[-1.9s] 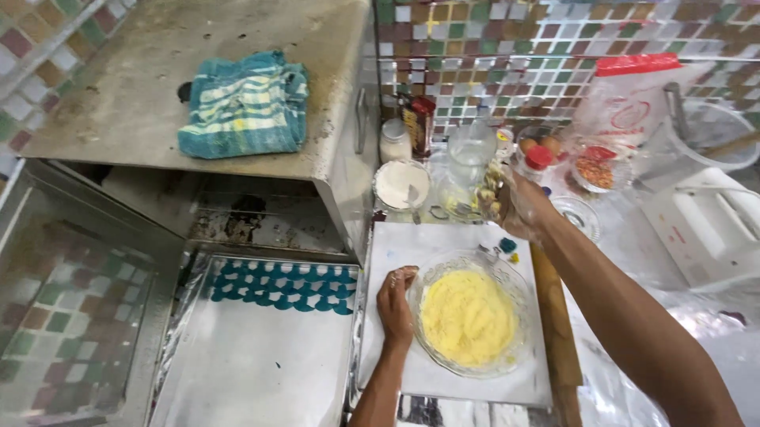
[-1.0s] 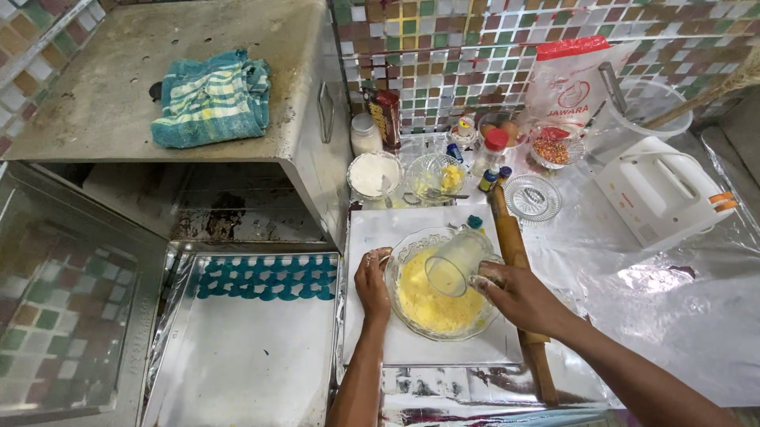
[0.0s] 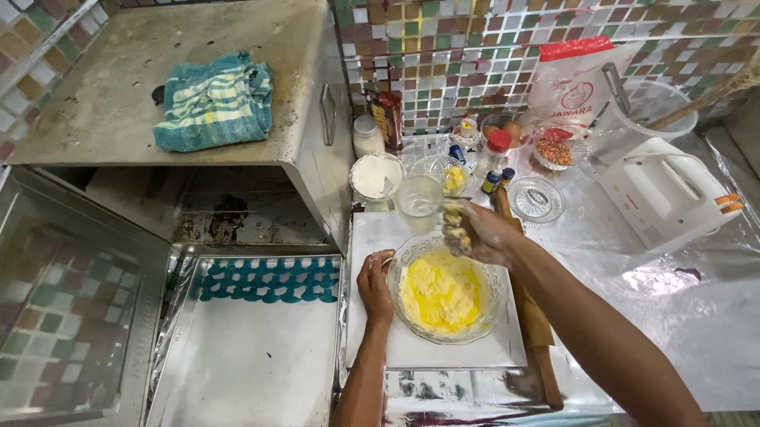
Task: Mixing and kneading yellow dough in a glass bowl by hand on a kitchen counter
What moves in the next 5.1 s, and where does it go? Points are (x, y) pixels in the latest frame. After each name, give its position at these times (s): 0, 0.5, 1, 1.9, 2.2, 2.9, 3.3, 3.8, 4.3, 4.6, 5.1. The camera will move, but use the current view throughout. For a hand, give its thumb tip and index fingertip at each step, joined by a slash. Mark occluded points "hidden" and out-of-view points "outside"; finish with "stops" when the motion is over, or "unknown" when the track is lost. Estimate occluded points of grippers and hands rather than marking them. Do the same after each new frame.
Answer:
clear glass mug: (419, 203) (388, 207) (391, 215) stops
right hand: (451, 198)/(456, 214) (417, 196)/(409, 211) (417, 200)/(415, 214) (421, 310)/(414, 287) (433, 315)/(421, 293) (454, 316)/(447, 275) (440, 312)/(444, 277) (449, 295)/(441, 277) (445, 286)/(445, 278) (433, 313)/(432, 281) (445, 306)/(439, 292)

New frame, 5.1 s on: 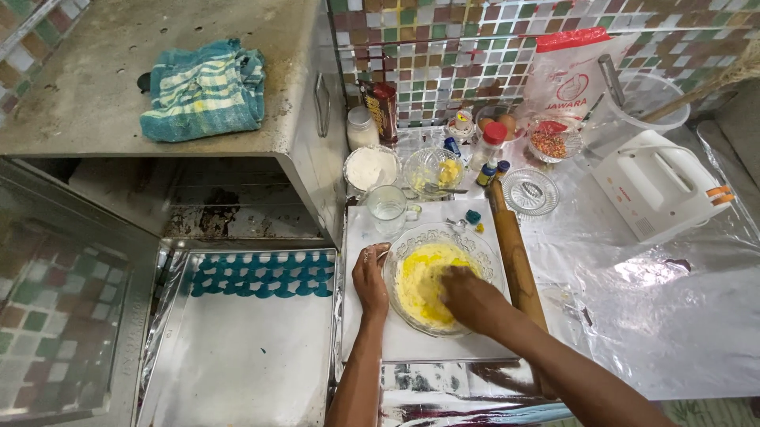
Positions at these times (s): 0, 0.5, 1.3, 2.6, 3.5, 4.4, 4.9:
right hand: (442, 300)/(436, 286) (438, 313)/(434, 288) (440, 289)/(436, 263) (426, 286)/(421, 265) (455, 311)/(445, 278) (443, 304)/(435, 291) (448, 294)/(441, 269)

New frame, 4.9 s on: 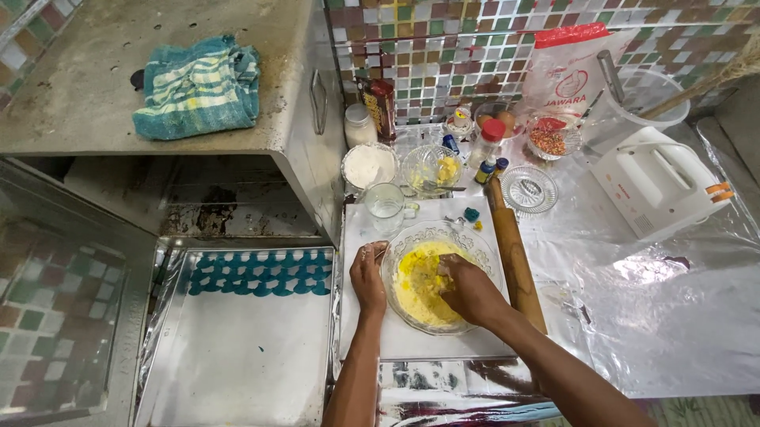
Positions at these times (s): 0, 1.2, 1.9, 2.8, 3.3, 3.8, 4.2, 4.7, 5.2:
right hand: (446, 292)/(438, 267) (411, 310)/(407, 285) (425, 315)/(418, 301) (426, 299)/(422, 275) (438, 293)/(438, 278) (428, 300)/(418, 285) (420, 292)/(421, 262) (455, 287)/(448, 270) (445, 316)/(438, 287)

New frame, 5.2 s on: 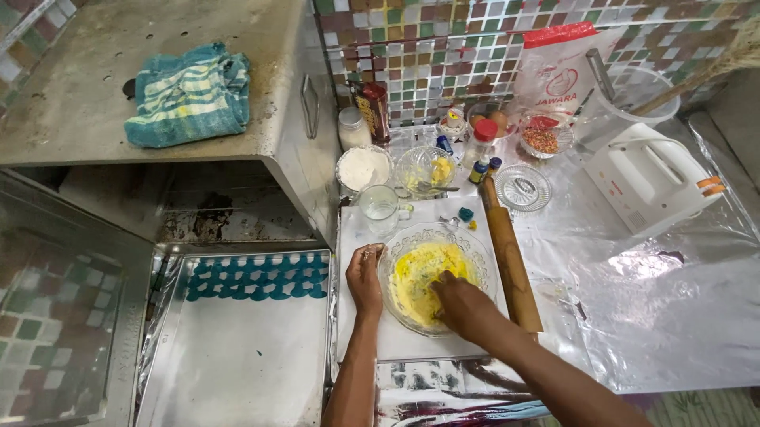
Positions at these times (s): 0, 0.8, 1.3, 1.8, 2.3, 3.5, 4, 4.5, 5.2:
right hand: (441, 316)/(435, 288) (442, 292)/(435, 277) (445, 310)/(436, 289) (444, 299)/(444, 279) (433, 303)/(437, 284) (441, 293)/(435, 267) (444, 284)/(438, 266) (442, 295)/(444, 275) (430, 284)/(428, 275)

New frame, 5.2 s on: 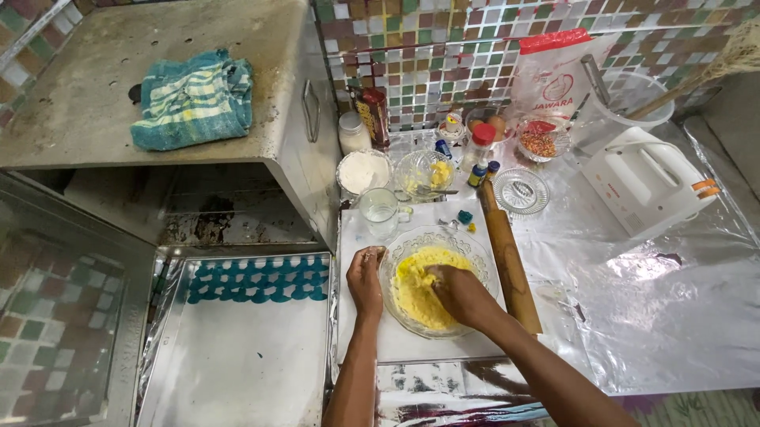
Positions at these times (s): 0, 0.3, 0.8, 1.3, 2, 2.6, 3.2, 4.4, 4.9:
right hand: (430, 285)/(428, 275) (441, 320)/(434, 292) (420, 297)/(420, 271) (425, 305)/(418, 288) (436, 288)/(438, 264) (449, 286)/(439, 268) (449, 264)/(454, 260) (443, 283)/(440, 266) (440, 293)/(442, 270)

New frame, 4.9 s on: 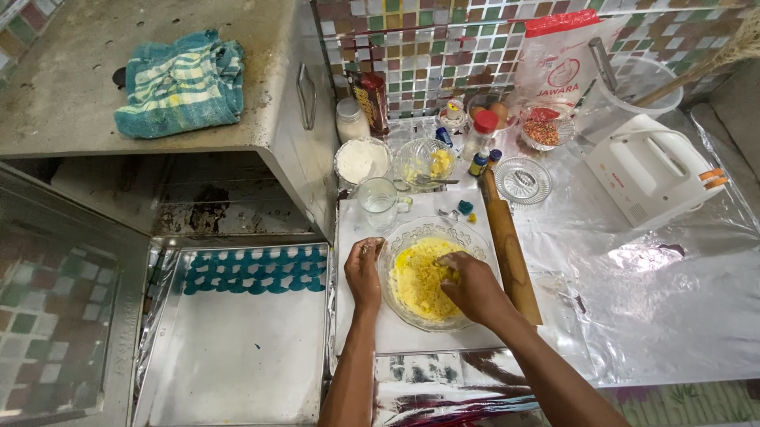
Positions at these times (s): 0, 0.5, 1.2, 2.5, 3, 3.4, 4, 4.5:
right hand: (440, 284)/(442, 260) (438, 298)/(430, 288) (422, 302)/(415, 285) (422, 295)/(409, 283) (408, 294)/(414, 255) (429, 301)/(423, 289) (435, 306)/(426, 287) (439, 251)/(441, 260)

